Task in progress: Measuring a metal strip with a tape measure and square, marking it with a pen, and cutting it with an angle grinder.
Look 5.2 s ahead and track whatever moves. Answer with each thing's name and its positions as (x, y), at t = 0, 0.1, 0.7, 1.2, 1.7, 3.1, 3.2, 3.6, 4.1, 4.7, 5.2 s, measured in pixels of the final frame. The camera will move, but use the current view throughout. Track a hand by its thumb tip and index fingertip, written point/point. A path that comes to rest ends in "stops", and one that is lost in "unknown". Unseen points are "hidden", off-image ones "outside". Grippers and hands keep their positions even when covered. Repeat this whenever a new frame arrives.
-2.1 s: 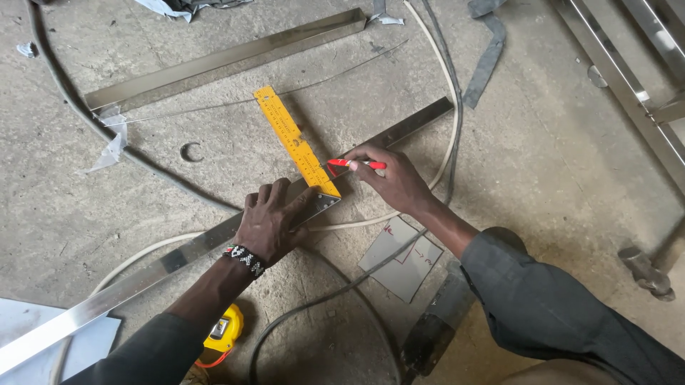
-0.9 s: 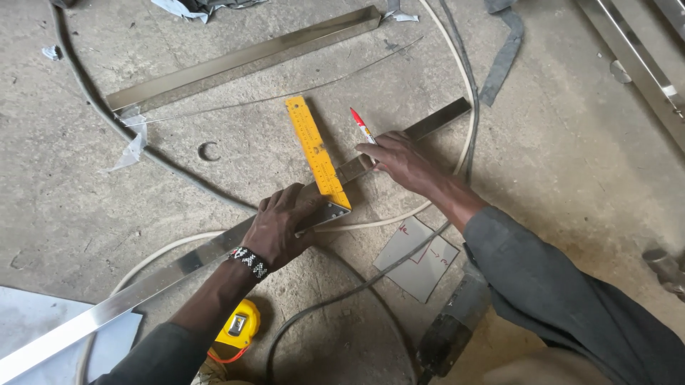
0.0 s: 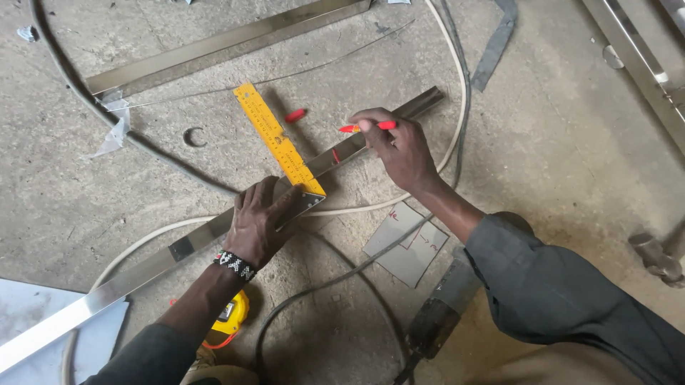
yellow try square with black handle: (283, 149) (282, 150) (281, 148) (277, 154) (274, 167) (287, 160) (287, 160) (286, 167) (291, 181) (283, 185) (179, 113)
red and white marker pen: (367, 127) (358, 136) (336, 174) (336, 126) (338, 125) (345, 182) (342, 166) (339, 139) (349, 148) (380, 108) (302, 116)
long shiny metal strip: (219, 226) (220, 227) (221, 225) (213, 230) (214, 247) (223, 238) (223, 239) (219, 244) (231, 262) (231, 265) (244, 255)
left hand: (294, 222)/(298, 188) (295, 222)/(299, 188) (296, 221)/(300, 188) (287, 226)/(292, 194) (289, 235)/(290, 207) (299, 230)/(304, 194) (299, 231)/(305, 195) (296, 239)/(301, 208) (313, 251)/(312, 221) (301, 250)/(301, 222) (267, 177)/(260, 158)
right hand: (359, 125)/(349, 123) (354, 137)/(342, 132) (335, 179)/(322, 173) (356, 162)/(337, 148) (349, 169)/(351, 158) (332, 173)/(347, 186) (334, 161)/(336, 173) (358, 167)/(342, 157) (362, 190)/(365, 177) (382, 151)/(363, 122) (315, 133)/(309, 125)

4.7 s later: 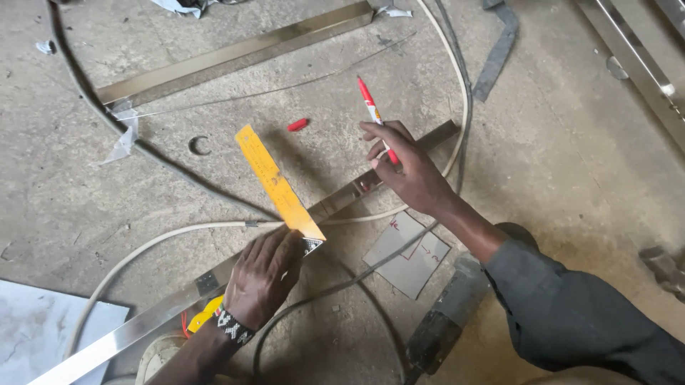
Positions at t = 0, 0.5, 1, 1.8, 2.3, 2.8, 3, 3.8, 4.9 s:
yellow try square with black handle: (283, 192) (186, 125) stops
red and white marker pen: (377, 118) (299, 125) (335, 122) (292, 149) (274, 122) stops
red marker cap: (298, 125) (298, 125) (298, 125) (271, 152) (252, 121) stops
long shiny metal strip: (228, 272) (242, 262) stops
grey angle grinder: (454, 303) (454, 303) (454, 303) (454, 303) (454, 303) (462, 284) (429, 245) (405, 203) (358, 164)
left hand: (298, 257)/(298, 229) (266, 185)/(260, 166) (265, 160)/(266, 144) (272, 150)/(273, 151) (241, 242)/(236, 226) (331, 319)/(336, 310) (382, 330)/(388, 294) (392, 310)/(369, 239) (386, 267)/(349, 202)
right hand: (377, 160)/(359, 131) (312, 142)/(308, 134) (352, 134)/(349, 128) (310, 144)/(307, 157) (515, 260)/(504, 282) (425, 282)/(422, 283) (412, 262)/(418, 251) (393, 181)/(401, 169) (338, 150)/(347, 114)

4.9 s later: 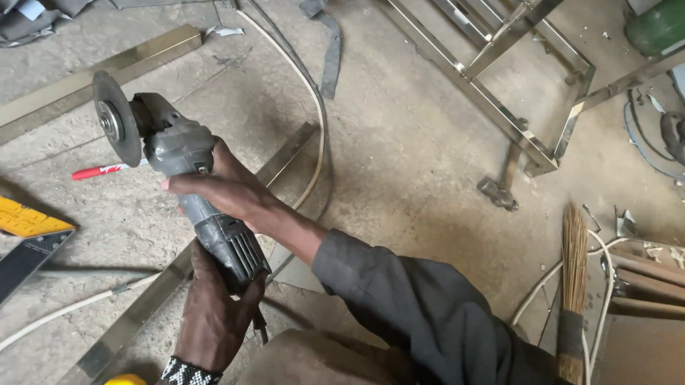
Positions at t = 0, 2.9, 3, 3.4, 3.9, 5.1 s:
long shiny metal strip: (161, 291) (161, 291) (161, 291) (98, 349) (122, 343) (118, 349)
grey angle grinder: (198, 192) (184, 210) (197, 208) (291, 225) (295, 242) (284, 243)
right hand: (168, 186)/(179, 145) (154, 208)/(182, 150) (176, 208)/(187, 151) (262, 238)/(299, 163) (280, 247)/(298, 183) (267, 254)/(291, 188)

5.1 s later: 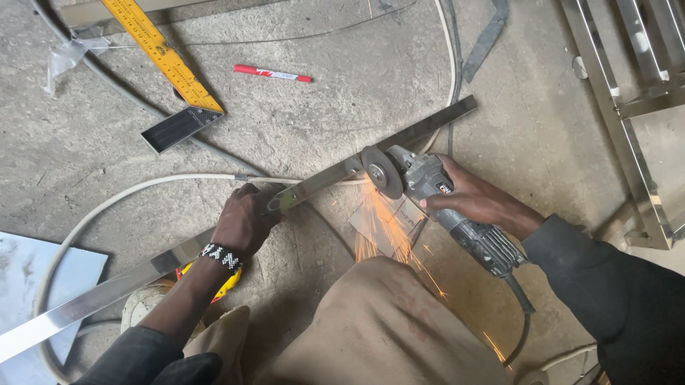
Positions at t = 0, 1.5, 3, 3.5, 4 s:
long shiny metal strip: (236, 227) (235, 226) (227, 230) (221, 231) (226, 224)
grey angle grinder: (448, 206) (442, 185) (436, 186) (448, 193) (447, 199)
right hand: (409, 207)/(434, 157) (395, 192)/(430, 135) (395, 189)/(420, 130) (424, 189)/(440, 138) (429, 193)/(436, 147)

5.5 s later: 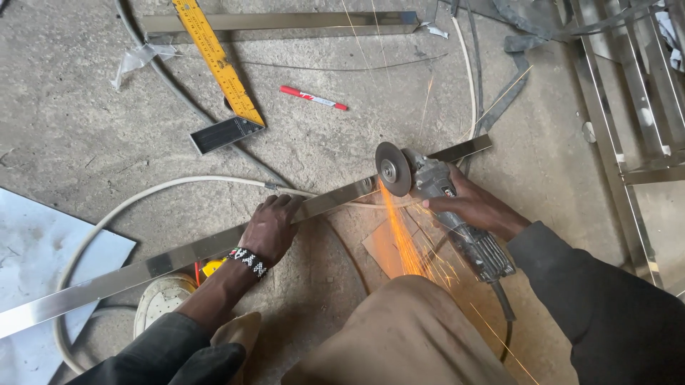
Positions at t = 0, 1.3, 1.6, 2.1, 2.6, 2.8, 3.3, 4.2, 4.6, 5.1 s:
grey angle grinder: (449, 212) (447, 209) (449, 220) (472, 228) (462, 238) (460, 237) (454, 226) stops
right hand: (408, 203)/(443, 159) (394, 205)/(429, 159) (405, 216)/(440, 170) (460, 221)/(467, 184) (447, 229)/(460, 192) (439, 226)/(454, 186) (429, 215)/(458, 179) (410, 225)/(447, 183) (426, 221)/(440, 193) (412, 228)/(445, 184)

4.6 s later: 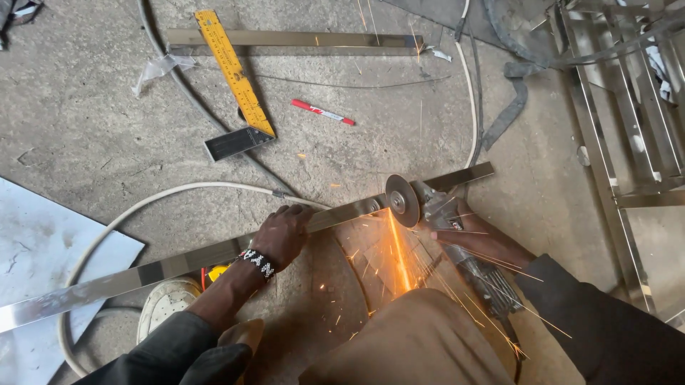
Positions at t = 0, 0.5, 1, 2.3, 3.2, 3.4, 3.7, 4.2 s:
grey angle grinder: (454, 242) (454, 242) (468, 242) (456, 250) (446, 230) (451, 241) stops
left hand: (307, 236)/(315, 215) (309, 236)/(314, 214) (305, 240)/(311, 219) (296, 238)/(313, 215) (294, 238)/(315, 217) (293, 238)/(314, 216) (298, 237)/(316, 213) (297, 234)/(313, 213)
right hand: (429, 235)/(442, 209) (416, 241)/(447, 200) (451, 232)/(459, 199) (408, 249)/(441, 205) (415, 225)/(451, 194) (414, 236)/(448, 198) (418, 243)/(458, 209) (429, 233)/(453, 202)

